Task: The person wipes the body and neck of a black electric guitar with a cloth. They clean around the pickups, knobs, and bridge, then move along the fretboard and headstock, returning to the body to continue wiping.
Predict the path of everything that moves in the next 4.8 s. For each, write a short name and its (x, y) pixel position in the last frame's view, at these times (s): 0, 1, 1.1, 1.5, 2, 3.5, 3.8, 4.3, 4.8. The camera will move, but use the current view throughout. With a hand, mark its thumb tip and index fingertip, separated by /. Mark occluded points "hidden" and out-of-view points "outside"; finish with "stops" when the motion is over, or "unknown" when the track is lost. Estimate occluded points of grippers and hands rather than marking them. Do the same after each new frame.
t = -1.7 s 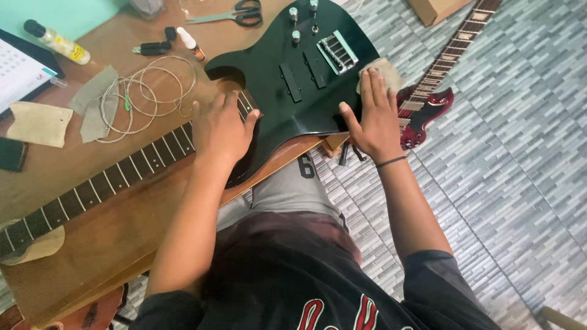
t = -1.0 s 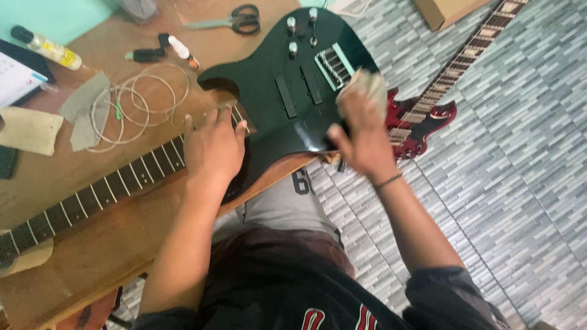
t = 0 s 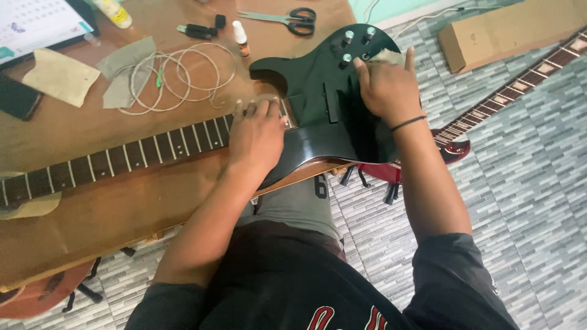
small beige-gray wiping cloth: (388, 60) (285, 73) (312, 66) (320, 55) (295, 61) (339, 43) (352, 24) (368, 29) (380, 35)
right hand: (356, 64)/(373, 86) (275, 105)/(285, 78) (295, 90)/(309, 67) (300, 80)/(309, 58) (274, 82)/(297, 53) (338, 43)/(351, 60) (350, 25)/(351, 21) (380, 17)/(397, 44) (387, 43)/(382, 33)

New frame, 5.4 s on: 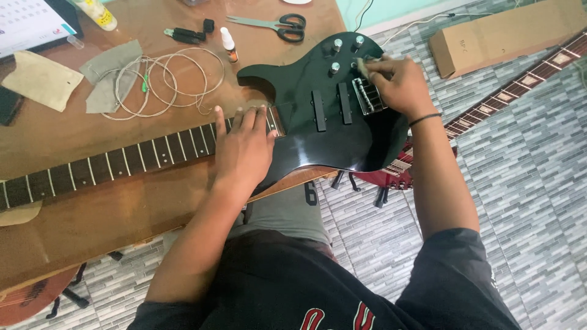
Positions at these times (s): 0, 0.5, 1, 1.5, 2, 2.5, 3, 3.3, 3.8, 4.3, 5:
small beige-gray wiping cloth: (368, 67) (352, 60) (351, 68) (342, 76) (276, 111) (251, 143) (201, 141) (168, 161) (126, 151) (97, 166) (48, 180)
left hand: (274, 132)/(261, 107) (275, 133)/(261, 107) (275, 133)/(261, 110) (273, 133)/(261, 111) (235, 150)/(215, 120) (185, 170)/(161, 140) (161, 176)/(119, 141) (128, 185)/(74, 156) (75, 198)/(56, 220) outside outside
right hand: (370, 74)/(364, 66) (356, 65)/(351, 60) (346, 85)/(339, 76) (323, 87)/(327, 81) (285, 123)/(279, 116) (234, 177)/(245, 142) (190, 183)/(196, 140) (162, 213)/(163, 165) (117, 199)/(120, 148) (93, 221)/(94, 165) (45, 238)/(39, 181)

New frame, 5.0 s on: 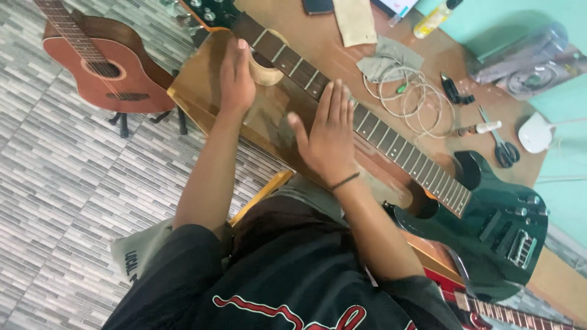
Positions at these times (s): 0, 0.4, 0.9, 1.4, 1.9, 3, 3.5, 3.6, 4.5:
small beige-gray wiping cloth: (343, 93) (318, 77) (321, 88) (320, 93) (325, 112) (301, 74) (305, 71) (300, 65) hidden
left hand: (240, 44)/(237, 37) (233, 44)/(250, 33) (281, 72)/(273, 90) (310, 90)/(315, 66) (317, 103)/(315, 100) (244, 56)/(245, 40) (245, 61)/(244, 38) (245, 61)/(245, 40) (241, 46)/(250, 52)
right hand: (290, 118)/(331, 85) (263, 118)/(291, 70) (331, 72)/(342, 75) (330, 98)/(332, 92) (344, 117)/(350, 108) (272, 131)/(300, 73) (261, 112)/(285, 53) (257, 99)/(286, 45) (201, 57)/(247, 13)

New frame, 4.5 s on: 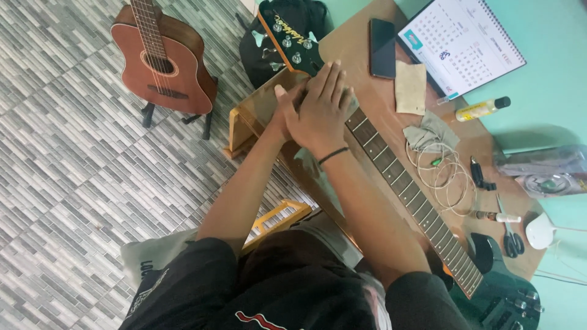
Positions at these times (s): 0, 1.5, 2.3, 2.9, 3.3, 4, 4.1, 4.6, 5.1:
small beige-gray wiping cloth: hidden (348, 101) (368, 134) (400, 158) (413, 167) (425, 195) (428, 197) (435, 209) (441, 220)
left hand: (314, 89)/(318, 95) (314, 100)/(316, 75) (315, 101)/(322, 86) (312, 99)/(322, 83) (314, 100)/(326, 84) (408, 199)/(425, 186) (427, 232)/(435, 201) (429, 259)/(452, 210) (434, 279)/(452, 225)
right hand: (279, 91)/(330, 64) (318, 102)/(362, 90) (327, 147)/(375, 119) (343, 176)/(396, 155) (353, 181)/(408, 164) (355, 215)/(410, 191) (369, 209)/(414, 186) (385, 212)/(415, 187) (374, 229)/(422, 210)

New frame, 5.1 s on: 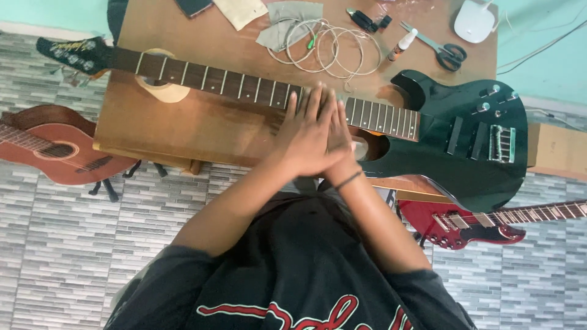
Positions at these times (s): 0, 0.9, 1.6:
small beige-gray wiping cloth: (332, 97) (375, 104) (418, 114)
left hand: (350, 154)/(334, 94) (407, 169)/(396, 111) (423, 184)/(428, 130)
right hand: (299, 148)/(322, 100) (360, 171)/(379, 145) (396, 166)/(413, 138)

